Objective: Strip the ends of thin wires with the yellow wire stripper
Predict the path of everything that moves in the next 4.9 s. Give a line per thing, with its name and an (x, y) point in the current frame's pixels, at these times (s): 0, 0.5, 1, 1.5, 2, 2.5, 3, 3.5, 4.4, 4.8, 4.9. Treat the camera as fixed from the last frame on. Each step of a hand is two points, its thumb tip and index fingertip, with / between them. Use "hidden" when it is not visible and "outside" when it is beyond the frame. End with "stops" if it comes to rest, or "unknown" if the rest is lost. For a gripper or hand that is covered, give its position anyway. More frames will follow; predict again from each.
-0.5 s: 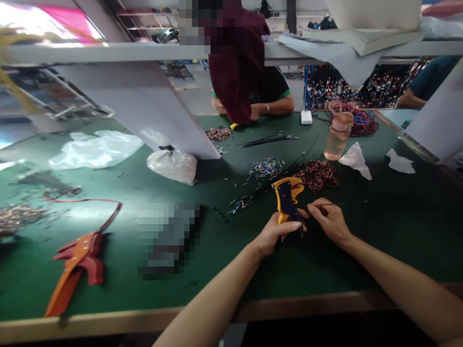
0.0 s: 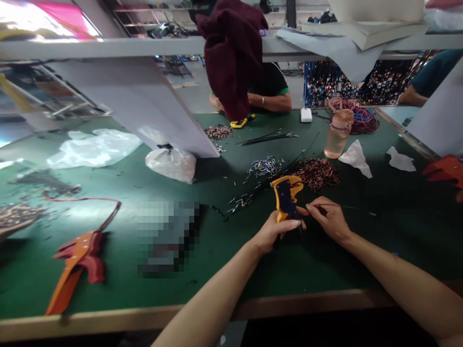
yellow and navy wire stripper: (285, 200) (285, 199) (291, 202) (296, 208) (295, 209) (277, 195) (277, 195) (280, 195) (292, 202) stops
thin black wire with blue tip: (339, 205) (354, 228) (366, 216) (352, 205) (352, 203) (349, 198) (339, 202) (343, 197) (338, 231) stops
left hand: (301, 224)/(306, 214) (300, 219)/(303, 212) (302, 225)/(306, 216) (306, 233)/(311, 224) (310, 229)/(305, 233) (295, 216)/(298, 213) (294, 215)/(300, 202) (295, 216)/(301, 205) (308, 226)/(306, 223) stops
right hand: (306, 205)/(305, 213) (307, 204)/(309, 215) (326, 187)/(324, 198) (321, 191)/(320, 199) (321, 191)/(320, 199) (321, 190)/(323, 202) (313, 200)/(313, 206) (317, 195)/(317, 203) (310, 210)/(307, 215) stops

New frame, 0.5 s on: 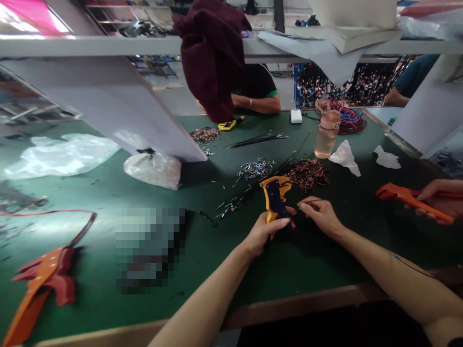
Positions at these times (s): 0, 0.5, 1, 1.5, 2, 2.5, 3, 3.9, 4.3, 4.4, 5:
yellow and navy wire stripper: (275, 200) (281, 204) (287, 209) (286, 210) (267, 197) (267, 197) (270, 196) (282, 203) (282, 205) (282, 205) (276, 200)
thin black wire with blue tip: (344, 226) (354, 213) (341, 203) (341, 202) (339, 196) (329, 201) (333, 196) (328, 229) (327, 232) (327, 232) (334, 224)
left hand: (290, 220)/(294, 213) (293, 226)/(298, 216) (297, 234)/(302, 224) (301, 230)/(297, 234) (285, 217)/(289, 214) (284, 216)/(291, 203) (286, 218)/(292, 206) (299, 227)/(297, 224) (299, 226)/(296, 226) (300, 226)/(295, 227) (293, 216)/(286, 219)
right hand: (298, 204)/(300, 215) (315, 187)/(315, 198) (311, 191)/(311, 199) (311, 191)/(311, 199) (311, 190)/(313, 202) (304, 200)/(304, 207) (307, 195)/(308, 203) (300, 210)/(298, 215) (300, 212)/(296, 217) (300, 212)/(297, 217) (304, 207)/(302, 213)

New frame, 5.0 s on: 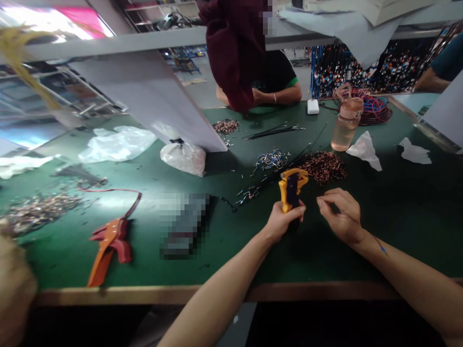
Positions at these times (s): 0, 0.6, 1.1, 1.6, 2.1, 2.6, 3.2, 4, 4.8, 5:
yellow and navy wire stripper: (291, 191) (235, 173) (246, 169) (285, 177) (291, 180) (274, 184) (270, 187) (278, 187) (304, 205) (306, 206)
thin black wire with blue tip: (350, 218) (325, 238) (326, 218) (343, 216) (340, 187) (335, 214) (347, 215) (354, 210) (355, 193) (353, 195)
left hand: (307, 207)/(300, 210) (259, 177)/(254, 175) (265, 178)/(262, 173) (291, 191)/(290, 185) (294, 195)/(293, 187) (288, 194)/(285, 190) (286, 196)/(281, 190) (287, 205)/(300, 196) (310, 231)/(320, 224) (310, 232)/(320, 225)
right hand: (319, 199)/(317, 205) (293, 233)/(279, 231) (302, 207)/(296, 199) (317, 206)/(313, 195) (319, 189)/(316, 183) (324, 193)/(318, 192) (326, 194)/(321, 201) (331, 187)/(323, 189) (334, 190)/(331, 192) (331, 190)/(328, 194)

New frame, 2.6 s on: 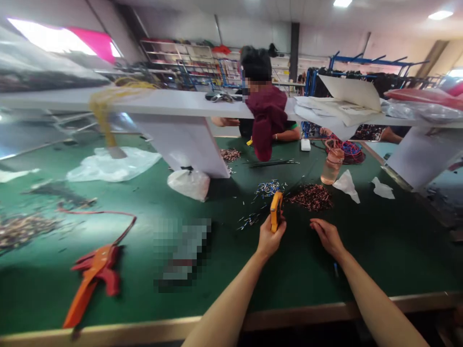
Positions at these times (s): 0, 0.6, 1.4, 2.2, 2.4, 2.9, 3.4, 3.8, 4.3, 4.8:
yellow and navy wire stripper: (276, 213) (272, 216) (281, 217) (302, 232) (303, 233) (299, 231) (300, 232) (299, 230) (286, 219) (284, 217)
thin black wire with blue tip: (326, 241) (335, 242) (340, 237) (340, 223) (339, 224) (339, 223) (340, 225) (340, 224) (340, 229) (335, 233)
left hand: (287, 223)/(284, 219) (285, 225)/(281, 218) (289, 233)/(298, 225) (307, 255)/(314, 249) (307, 256)/(314, 250) (304, 253)/(312, 247) (307, 251)/(311, 250) (310, 247)/(303, 255) (297, 236)/(302, 226) (296, 232)/(301, 224)
right hand: (316, 222)/(311, 221) (318, 222)/(314, 229) (322, 217)/(315, 218) (324, 219)/(322, 221) (322, 220)/(320, 223) (321, 219)/(318, 222) (320, 220)/(317, 224) (319, 220)/(317, 222) (316, 222)/(314, 225) (313, 226)/(311, 227)

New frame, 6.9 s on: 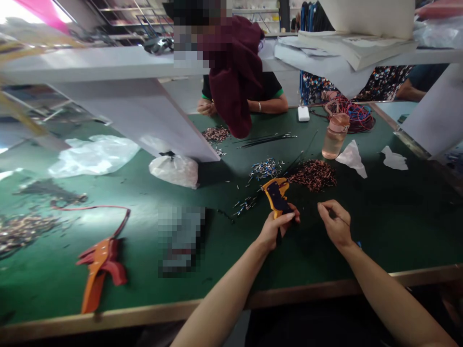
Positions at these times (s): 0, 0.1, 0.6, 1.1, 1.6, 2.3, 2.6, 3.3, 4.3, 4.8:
yellow and navy wire stripper: (278, 200) (278, 199) (285, 203) (296, 211) (298, 215) (297, 216) (294, 213) (280, 202) stops
thin black wire with blue tip: (341, 219) (340, 216) (330, 218) (350, 203) (348, 202) (348, 201) (353, 201) (332, 210) (321, 214) (319, 211)
left hand: (296, 216)/(295, 210) (295, 217)/(296, 210) (299, 220)/(302, 210) (303, 234)/(311, 223) (305, 237)/(313, 227) (309, 235)/(309, 233) (305, 231)/(304, 230) (291, 215)/(296, 204) (298, 216)/(297, 203) (296, 214)/(296, 205)
right hand: (319, 206)/(316, 211) (317, 205)/(315, 210) (309, 211)/(309, 214) (328, 198)/(326, 204) (324, 199)/(323, 205) (326, 199)/(325, 206) (327, 198)/(326, 205) (311, 206)/(309, 211) (302, 210)/(301, 210) (301, 209)/(301, 208)

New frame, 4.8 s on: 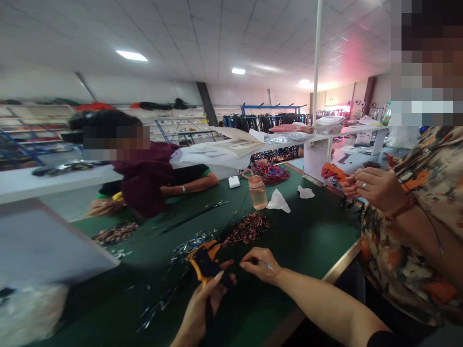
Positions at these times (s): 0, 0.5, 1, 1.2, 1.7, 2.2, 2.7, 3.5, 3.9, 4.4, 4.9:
yellow and navy wire stripper: (207, 267) (204, 269) (205, 270) (203, 269) (202, 268) (214, 266) (217, 267) (218, 267) stops
thin black wire with blue tip: (258, 259) (258, 260) (258, 261) (255, 266) (265, 249) (266, 237) (265, 237) (259, 269) (260, 268) (262, 268) (267, 235)
left hand: (225, 272)/(226, 264) (225, 272)/(227, 264) (221, 274)/(227, 264) (219, 276)/(224, 268) (215, 279)/(227, 262) (223, 285)/(237, 266) (225, 289)/(240, 269) (229, 284)/(241, 272) (231, 280)/(239, 272) (235, 274)/(234, 283) (225, 289)/(241, 274)
right hand: (238, 267)/(238, 267) (240, 265)/(240, 267) (237, 264)/(238, 270) (234, 268)/(236, 274) (243, 254)/(249, 259) (248, 247)/(253, 251) (248, 247)/(251, 252) (237, 269)/(236, 274) (237, 270)/(235, 275) (237, 269)/(236, 276) (250, 243)/(253, 248)

